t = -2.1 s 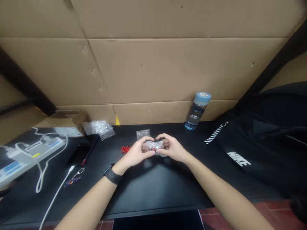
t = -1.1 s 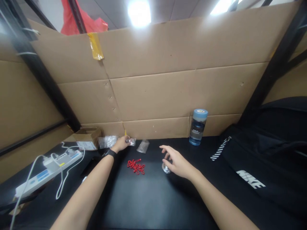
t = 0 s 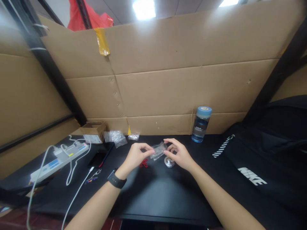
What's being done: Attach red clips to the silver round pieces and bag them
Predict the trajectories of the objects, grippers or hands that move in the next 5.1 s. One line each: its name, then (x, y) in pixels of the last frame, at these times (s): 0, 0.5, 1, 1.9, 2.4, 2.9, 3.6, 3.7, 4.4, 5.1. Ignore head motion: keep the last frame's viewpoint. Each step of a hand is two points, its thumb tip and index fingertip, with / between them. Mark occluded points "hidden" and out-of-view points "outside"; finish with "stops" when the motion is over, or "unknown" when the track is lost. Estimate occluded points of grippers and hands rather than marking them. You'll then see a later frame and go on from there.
small clear zip bag: (159, 151) (161, 151) (159, 153) (161, 150) (164, 146) stops
small clear zip bag: (157, 152) (143, 148) (119, 139) hidden hidden hidden hidden hidden hidden hidden
silver round piece: (169, 162) (169, 162) (169, 162) (169, 162) (167, 161) (167, 161) (161, 152) stops
small red clip: hidden hidden hidden hidden hidden (150, 152) (160, 153) stops
left hand: (154, 151)/(153, 151) (142, 152)/(141, 154) (119, 142)/(119, 141) (143, 152)/(144, 152) (143, 152)/(144, 153) (151, 149)/(151, 148) (160, 154)/(161, 154) stops
right hand: (164, 152)/(163, 142) (167, 148)/(168, 148) (166, 150)/(167, 151) (166, 150)/(166, 151) (170, 162)/(167, 157) (170, 168)/(166, 163) (162, 162)/(160, 148) (161, 163)/(160, 149) (161, 163)/(160, 149) (159, 161)/(158, 149)

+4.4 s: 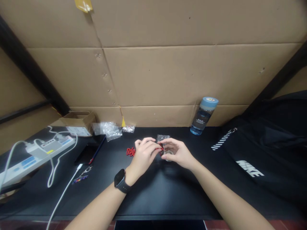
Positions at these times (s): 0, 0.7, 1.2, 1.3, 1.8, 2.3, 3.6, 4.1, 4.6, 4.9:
silver round piece: (162, 149) (161, 149) (160, 148) (159, 146) (161, 148) (161, 151) (155, 155) stops
silver round piece: hidden hidden hidden hidden hidden hidden (168, 156) (166, 154) (161, 148) (161, 148)
small red clip: (162, 149) (159, 149) (159, 148) (159, 148) (158, 148) (163, 149) (155, 154) (155, 154) hidden hidden
small red clip: hidden hidden hidden hidden hidden hidden hidden (145, 158) (157, 148) (160, 149)
left hand: (160, 149)/(161, 149) (160, 148)/(161, 150) (162, 149)/(159, 140) (161, 149)/(159, 139) (163, 156)/(163, 145) (162, 157)/(163, 150) (142, 161)/(144, 156) (147, 157)/(145, 159) (157, 149)/(155, 149) (159, 149)/(160, 149)
right hand: (162, 159)/(160, 143) (160, 158)/(159, 144) (159, 157)/(160, 141) (161, 152)/(160, 142) (163, 150)/(162, 150) (168, 149)/(167, 149) (170, 163)/(165, 154) (168, 161)/(163, 152) (162, 158)/(160, 139) (163, 158)/(161, 138)

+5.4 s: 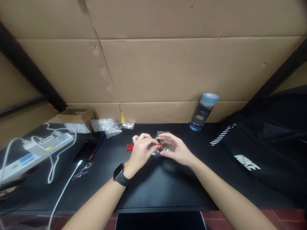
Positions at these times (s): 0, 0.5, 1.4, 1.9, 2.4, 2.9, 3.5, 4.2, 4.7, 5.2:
left hand: (159, 144)/(158, 146) (158, 145)/(159, 147) (158, 146)/(159, 147) (161, 146)/(156, 137) (161, 151)/(165, 144) (161, 153)/(167, 144) (161, 153)/(168, 148) (160, 152)/(164, 145) (159, 154)/(166, 149) (157, 155)/(163, 145)
right hand: (161, 156)/(160, 137) (159, 155)/(159, 139) (158, 153)/(160, 139) (161, 150)/(159, 138) (162, 144)/(160, 145) (162, 147)/(162, 149) (162, 147)/(161, 150) (162, 147)/(161, 148) (161, 149)/(163, 152) (167, 148)/(167, 150)

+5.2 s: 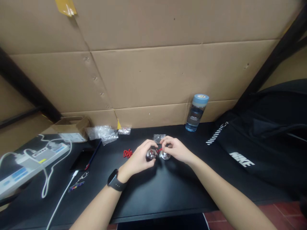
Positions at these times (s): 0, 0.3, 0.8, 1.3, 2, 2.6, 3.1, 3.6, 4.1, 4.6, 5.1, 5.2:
silver round piece: (153, 153) (152, 154) (154, 154) (154, 154) (156, 147) (155, 147) (154, 148) (155, 145) (157, 144) (176, 130) (180, 128) (179, 130)
small red clip: (153, 152) (152, 152) (153, 152) (153, 152) (152, 147) (152, 145) (152, 145) (152, 143) (153, 141) (172, 127) (177, 127) (176, 129)
small red clip: (161, 150) (165, 151) (165, 149) (166, 147) (160, 148) (159, 148) (159, 150) (159, 148) (160, 146) (180, 132) (184, 130) (183, 132)
left hand: (153, 159)/(159, 148) (152, 154)/(155, 152) (154, 154)/(157, 154) (153, 152)/(155, 154) (155, 147)/(154, 147) (155, 147)/(152, 147) (154, 145)/(151, 146) (152, 144)/(151, 141) (154, 146)/(151, 139) (152, 145)/(150, 138) (156, 143)/(156, 137) (154, 142)/(154, 141)
right hand: (163, 151)/(163, 152) (168, 149)/(170, 150) (168, 149)/(169, 150) (166, 153)/(162, 146) (160, 148)/(160, 148) (158, 149)/(155, 145) (158, 150)/(153, 143) (158, 148)/(154, 140) (157, 153)/(156, 138) (174, 134)/(176, 123) (178, 132)/(180, 124) (178, 133)/(178, 125)

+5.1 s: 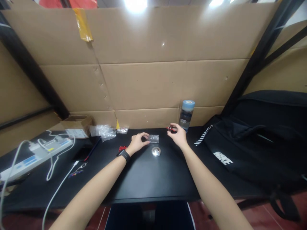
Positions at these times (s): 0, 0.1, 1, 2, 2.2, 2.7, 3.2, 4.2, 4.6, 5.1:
small clear zip bag: (153, 139) (153, 139) (147, 142) stops
silver round piece: (170, 129) (169, 131) (154, 137) (157, 142) (156, 142) (154, 142) (154, 143) (151, 144) (151, 142) (148, 141)
small red clip: (167, 128) (166, 130) (151, 137) (155, 140) hidden hidden hidden hidden hidden hidden
small red clip: (174, 131) (173, 133) (158, 138) hidden hidden hidden hidden hidden hidden hidden
left hand: (149, 143)/(149, 137) (147, 141)/(147, 141) (137, 146)/(147, 148) (142, 150)/(151, 145) (143, 150)/(152, 146) (143, 150)/(153, 146) (143, 150)/(152, 146) (143, 150)/(151, 143) (142, 151)/(152, 142) (141, 152)/(151, 143)
right hand: (168, 132)/(170, 126) (168, 133)/(169, 126) (155, 141)/(152, 133) (156, 145)/(154, 141) (156, 145)/(154, 140) (155, 146)/(158, 138) (156, 147)/(154, 141) (154, 145)/(153, 142) (153, 143)/(155, 141) (150, 143)/(154, 140)

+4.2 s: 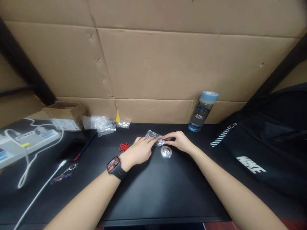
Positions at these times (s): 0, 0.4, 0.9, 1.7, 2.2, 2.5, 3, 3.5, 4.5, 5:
small clear zip bag: (153, 136) (154, 136) (154, 136) (157, 136) (159, 135) (157, 135) (157, 136) (157, 140) (139, 127) (138, 125)
silver round piece: (160, 141) (159, 139) (156, 138) (157, 137) (157, 135) (156, 135) (157, 138) (157, 140) (139, 127) (138, 125)
left hand: (150, 148)/(159, 140) (149, 149)/(160, 139) (147, 150)/(159, 141) (152, 147)/(158, 142) (151, 138)/(152, 139) (150, 137)/(151, 138) (151, 138)/(150, 141) (152, 139)/(152, 138) (143, 136)/(143, 134) (141, 134)/(140, 129)
right hand: (164, 143)/(162, 139) (161, 141)/(163, 138) (158, 141)/(162, 137) (160, 138)/(161, 137) (170, 132)/(166, 129) (163, 140)/(160, 135) (164, 136)/(163, 141) (164, 140)/(162, 137) (167, 139)/(164, 136) (168, 138)/(165, 135)

